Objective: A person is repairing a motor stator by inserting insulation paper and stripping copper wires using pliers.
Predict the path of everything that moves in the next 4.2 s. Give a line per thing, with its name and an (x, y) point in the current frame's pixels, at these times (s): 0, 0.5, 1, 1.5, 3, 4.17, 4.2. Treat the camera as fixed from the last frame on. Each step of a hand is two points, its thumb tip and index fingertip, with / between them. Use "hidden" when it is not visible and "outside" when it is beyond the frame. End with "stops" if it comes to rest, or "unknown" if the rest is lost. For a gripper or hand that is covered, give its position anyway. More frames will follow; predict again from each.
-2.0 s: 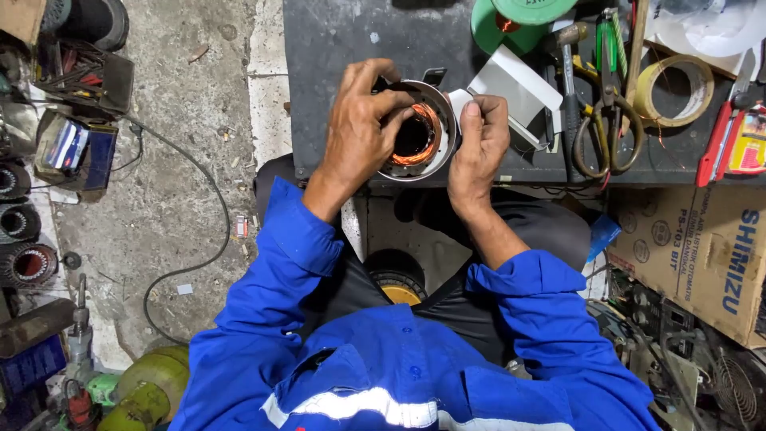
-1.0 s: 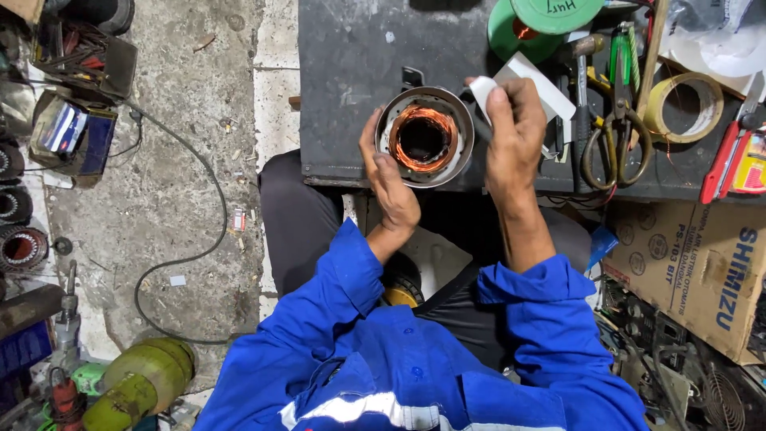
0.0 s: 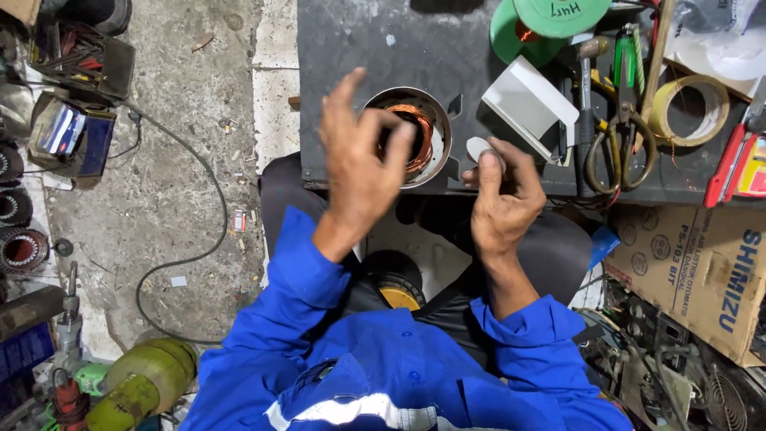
small curved white insulation paper piece: (479, 148) (478, 151) (489, 149) (438, 198) (424, 119) (378, 115) (379, 116)
left hand: (407, 124)/(396, 127) (433, 136)/(413, 143) (440, 129)/(415, 118) (435, 204)/(432, 167) (403, 114)/(411, 99) (392, 146)/(366, 125) (394, 146)/(368, 123)
right hand: (489, 155)/(489, 142) (487, 161)/(489, 140) (502, 156)/(502, 154) (440, 207)/(445, 200) (439, 130)/(437, 124) (395, 108)/(398, 104) (394, 108)/(397, 104)

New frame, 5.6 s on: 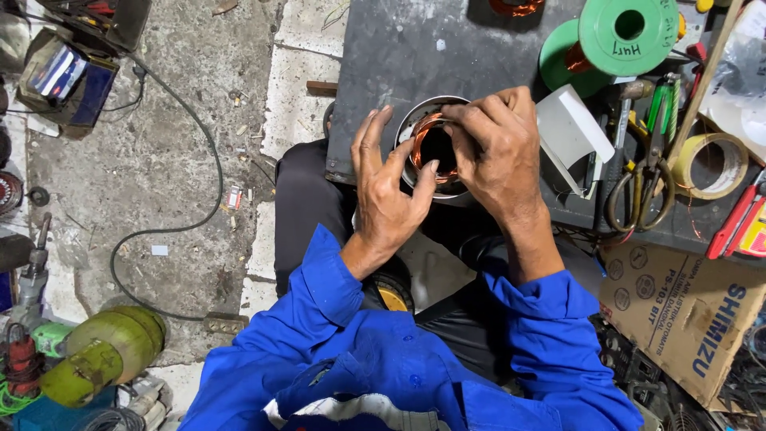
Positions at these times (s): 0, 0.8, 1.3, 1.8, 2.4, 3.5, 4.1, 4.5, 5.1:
left hand: (437, 161)/(416, 141) (431, 165)/(419, 143) (430, 167)/(419, 143) (430, 160)/(418, 136) (416, 138)/(414, 125) (442, 123)/(445, 115) (444, 120)/(443, 114) (442, 115)/(444, 111) (446, 114)/(443, 112)
right hand: (450, 121)/(445, 113) (449, 123)/(443, 127) (445, 125)/(443, 127) (441, 119)/(440, 120) (482, 128)/(476, 127) (483, 132)/(486, 136) (480, 131)/(479, 135) (483, 128)/(481, 132) (482, 123)/(481, 128)

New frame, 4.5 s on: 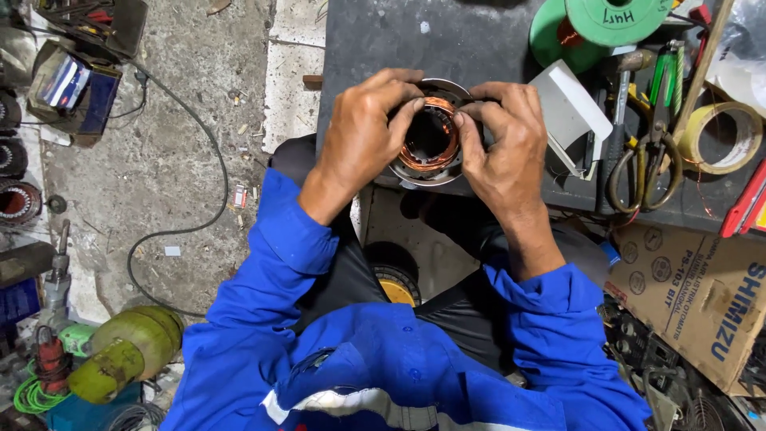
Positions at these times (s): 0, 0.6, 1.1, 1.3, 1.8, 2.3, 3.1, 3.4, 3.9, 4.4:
left hand: (419, 100)/(421, 96) (424, 99)/(421, 96) (423, 102)/(426, 94) (420, 101)/(426, 92) (422, 103)/(427, 95) (416, 105)/(414, 101) (410, 106)/(404, 108) (394, 135)/(397, 110) (391, 136)/(396, 110) (425, 108)/(427, 94)
right hand: (460, 111)/(461, 114) (459, 106)/(460, 111) (462, 108)/(460, 111) (465, 112)/(457, 112) (458, 121)/(460, 119) (463, 115)/(470, 119) (461, 120)/(460, 119) (429, 129)/(425, 105) (419, 126)/(405, 105) (466, 124)/(460, 117)

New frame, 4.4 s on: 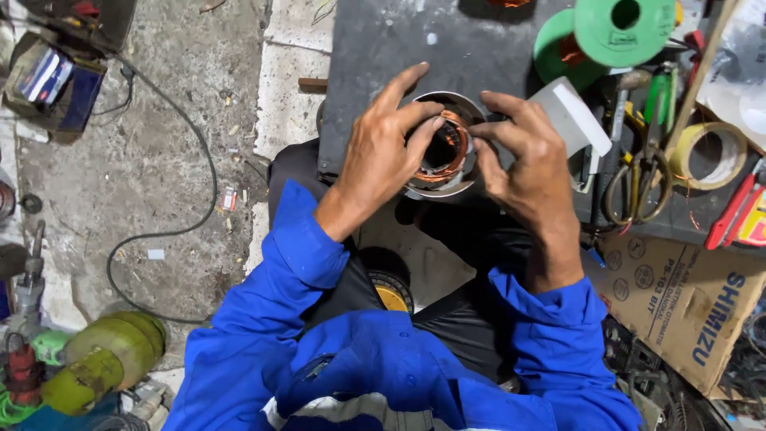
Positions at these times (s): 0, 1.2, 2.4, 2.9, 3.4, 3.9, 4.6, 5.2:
small curved white insulation paper piece: hidden hidden hidden hidden (478, 152) (482, 136) (484, 119) (480, 120)
left hand: (438, 120)/(440, 106) (424, 129)/(425, 117) (432, 120)/(432, 117) (435, 120)/(436, 120) (475, 145)/(493, 124) (482, 135)/(481, 102) (488, 127)/(471, 87) (475, 115)/(470, 111)
right hand: (478, 137)/(472, 130) (479, 137)/(475, 138) (478, 139)/(475, 142) (474, 137)/(475, 143) (499, 131)/(494, 123) (520, 128)/(502, 121) (494, 133)/(509, 111) (503, 130)/(495, 129)

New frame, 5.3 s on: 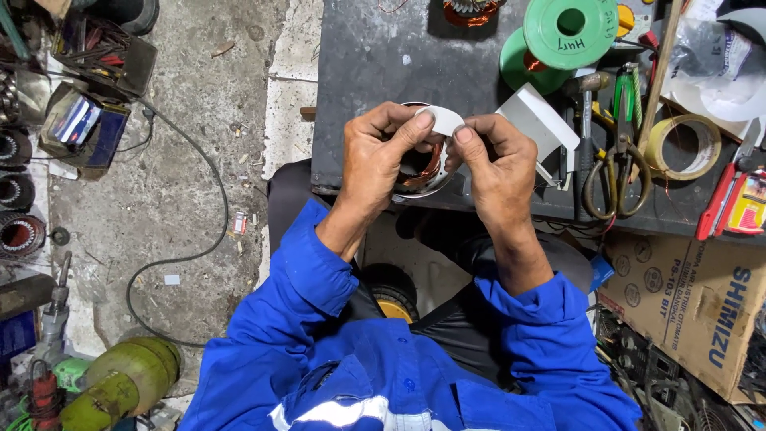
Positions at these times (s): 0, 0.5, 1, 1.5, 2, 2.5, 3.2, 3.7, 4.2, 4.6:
small curved white insulation paper piece: (442, 120) (439, 126) (419, 144) (421, 177) (427, 188) (447, 216) (448, 215) (434, 199) (427, 184) (423, 182)
large metal scissors: (622, 146) (622, 146) (624, 155) (622, 150) (681, 175) (520, 214) (517, 208) (505, 216) (454, 250) (453, 250)
left hand: (432, 113)/(430, 113) (444, 129)/(434, 116) (419, 149)/(414, 139) (418, 182)/(416, 167) (426, 197)/(425, 179) (448, 222)/(442, 204) (435, 210)/(440, 204) (443, 208)/(434, 192) (434, 192)/(425, 181) (431, 190)/(422, 178)
right hand: (462, 128)/(456, 131) (461, 137)/(457, 138) (631, 173)/(641, 170) (618, 189)/(638, 175) (649, 206)/(675, 185) (467, 234)/(486, 221) (464, 229)/(483, 221) (467, 233)/(474, 227) (428, 262)/(457, 269) (424, 258)/(455, 268)

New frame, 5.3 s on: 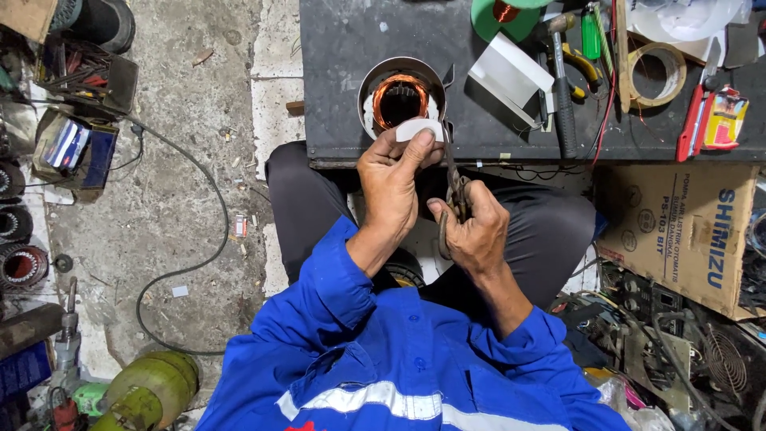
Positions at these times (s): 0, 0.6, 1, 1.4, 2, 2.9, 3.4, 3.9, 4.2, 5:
small curved white insulation paper piece: (420, 128) (422, 131) (423, 132) (429, 138) (432, 142) (436, 145) (435, 151) (441, 163) (443, 168) (445, 192)
large metal scissors: (454, 188) (456, 187) (458, 190) (463, 190) (464, 190) (467, 190) (465, 192) (471, 194) (471, 197) (475, 205)
left hand: (429, 132)/(422, 126) (430, 135)/(421, 125) (423, 133)/(422, 125) (429, 138)/(427, 127) (433, 140)/(432, 131) (431, 137)/(436, 134) (434, 140)/(437, 134) (442, 151)/(445, 150) (446, 155)/(449, 154) (452, 182)/(454, 183)
right hand: (431, 197)/(456, 209) (433, 201)/(460, 215) (438, 201)/(463, 216) (442, 206)/(469, 216) (443, 205)/(472, 215) (450, 206)/(478, 215) (448, 211)/(474, 217) (455, 211)/(482, 218) (456, 215)/(485, 222) (459, 227)/(487, 227)

